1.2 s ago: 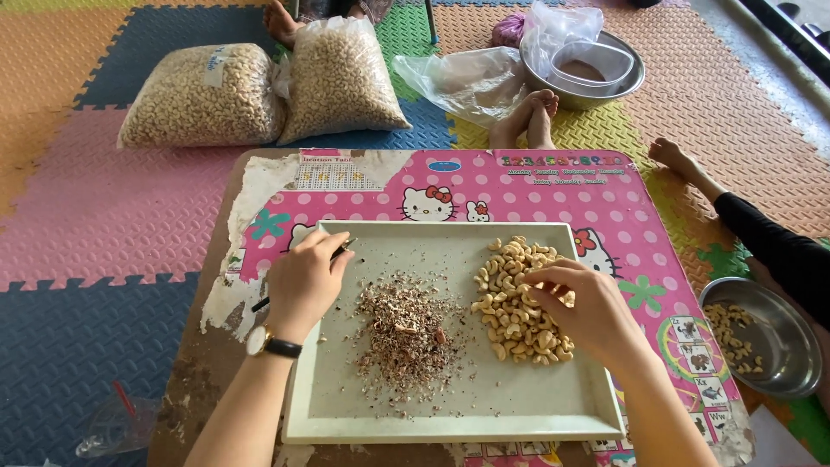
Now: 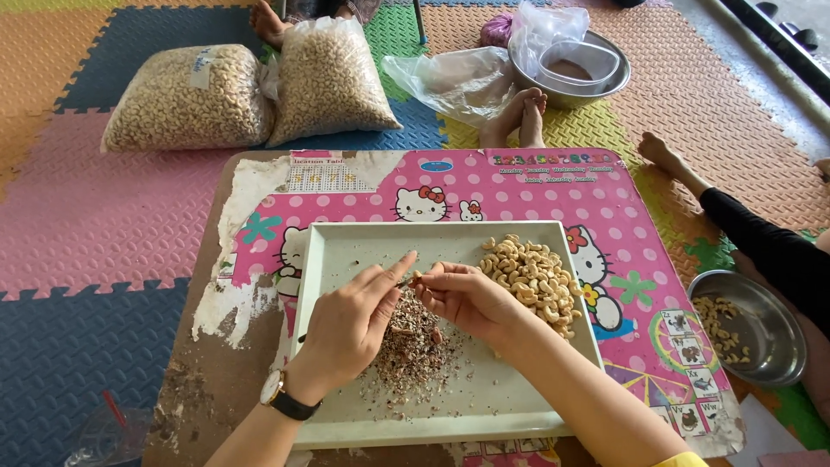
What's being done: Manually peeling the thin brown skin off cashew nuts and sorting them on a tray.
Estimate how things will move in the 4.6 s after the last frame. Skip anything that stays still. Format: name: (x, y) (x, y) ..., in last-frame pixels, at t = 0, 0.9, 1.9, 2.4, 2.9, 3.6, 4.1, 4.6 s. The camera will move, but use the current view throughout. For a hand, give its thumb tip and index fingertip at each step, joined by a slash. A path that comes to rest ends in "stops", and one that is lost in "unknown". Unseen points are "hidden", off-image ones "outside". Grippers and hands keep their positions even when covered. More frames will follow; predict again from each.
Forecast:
small black-handled peeling knife: (348, 315) (367, 314) (350, 307) (357, 312) (353, 310) (351, 304) (358, 310) (364, 314)
single cashew nut: (416, 279) (422, 283) (419, 279) (421, 284) (422, 288) (421, 294) stops
left hand: (394, 290)/(413, 250) (407, 307)/(431, 260) (390, 289)/(418, 254) (394, 305)/(427, 259) (392, 301)/(427, 261) (395, 293)/(421, 274) (405, 297)/(431, 269) (402, 311)/(433, 269)

